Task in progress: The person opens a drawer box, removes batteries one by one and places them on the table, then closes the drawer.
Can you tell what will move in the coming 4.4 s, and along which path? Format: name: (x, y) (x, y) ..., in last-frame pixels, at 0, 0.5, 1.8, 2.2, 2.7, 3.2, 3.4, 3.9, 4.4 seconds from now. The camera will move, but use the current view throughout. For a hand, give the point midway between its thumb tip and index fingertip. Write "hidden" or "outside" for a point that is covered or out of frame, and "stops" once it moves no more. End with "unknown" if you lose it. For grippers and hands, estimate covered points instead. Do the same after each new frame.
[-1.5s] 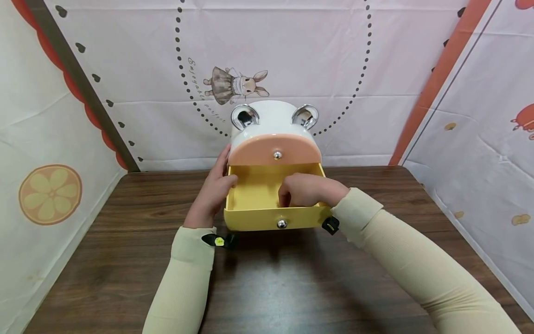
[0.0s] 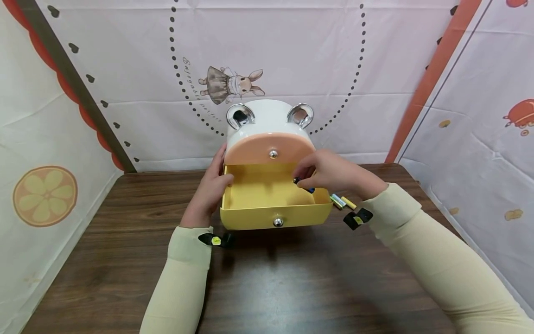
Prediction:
blue battery: (305, 186) (324, 181) (348, 197) (347, 204) hidden hidden hidden hidden hidden
right hand: (293, 184) (313, 178) (339, 192) (340, 199) (342, 206) (341, 210) stops

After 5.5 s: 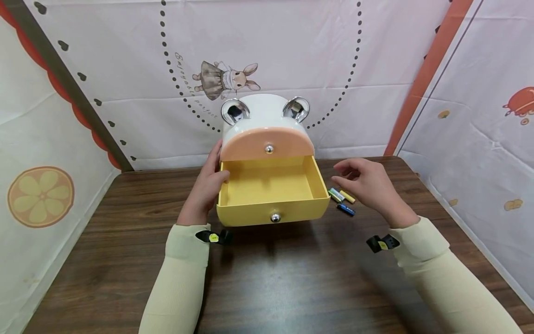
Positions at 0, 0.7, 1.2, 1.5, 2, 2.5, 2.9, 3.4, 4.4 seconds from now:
right hand: (332, 176) (301, 178) (281, 190) (275, 196) (268, 207) (269, 207) (262, 206) (263, 202) (271, 188)

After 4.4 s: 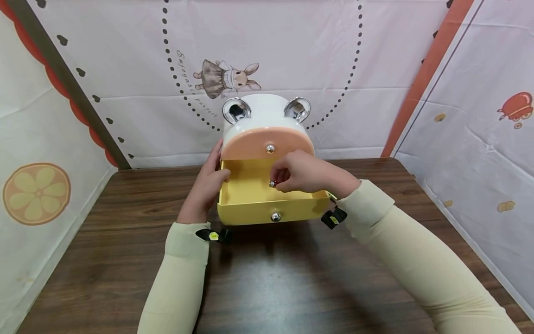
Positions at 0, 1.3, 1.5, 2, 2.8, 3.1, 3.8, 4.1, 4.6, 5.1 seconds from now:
red battery: (275, 186) (311, 174) (317, 174) (333, 174) (350, 181) (352, 185) (356, 196) (355, 201) (355, 206) (353, 207)
right hand: (272, 187) (303, 173) (309, 172) (326, 172) (342, 178) (346, 183) (350, 195) (349, 199) (349, 204) (349, 206)

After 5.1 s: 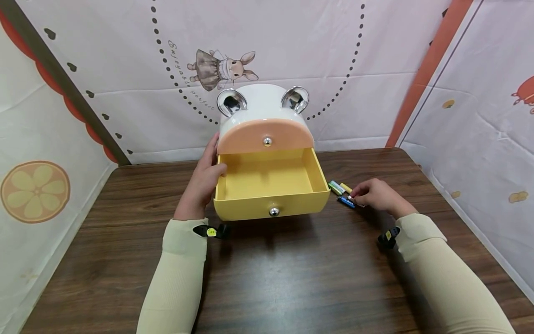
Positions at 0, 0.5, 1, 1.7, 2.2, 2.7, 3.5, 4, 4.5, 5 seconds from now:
right hand: (351, 200) (351, 200) (354, 192) (341, 172) (320, 164) (298, 166) (275, 179) (273, 194) (281, 200) (286, 199)

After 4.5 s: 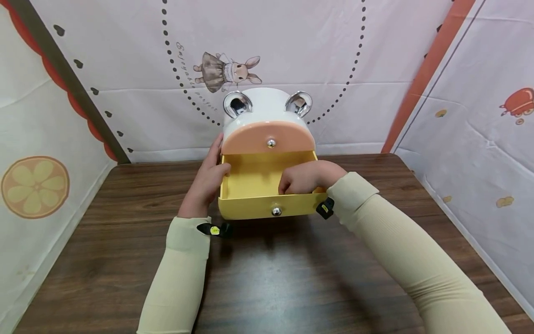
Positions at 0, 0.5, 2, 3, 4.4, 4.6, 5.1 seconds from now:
black battery: hidden hidden (285, 182) (311, 167) (350, 189) (351, 191) (359, 196)
right hand: (284, 200) (288, 199) (278, 188) (301, 165) (341, 185) (343, 188) (352, 193)

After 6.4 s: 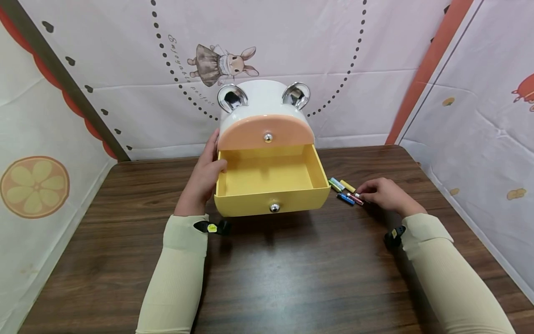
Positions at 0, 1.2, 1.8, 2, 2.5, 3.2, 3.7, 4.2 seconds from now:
yellow drawer: (271, 181) (271, 181) (271, 181) (271, 181) (271, 181) (271, 181) (271, 176) (270, 162)
left hand: (218, 146) (219, 146) (218, 135) stops
right hand: (358, 196) (357, 187) (338, 189) (328, 196) (286, 210) (267, 211) (267, 203) (266, 179)

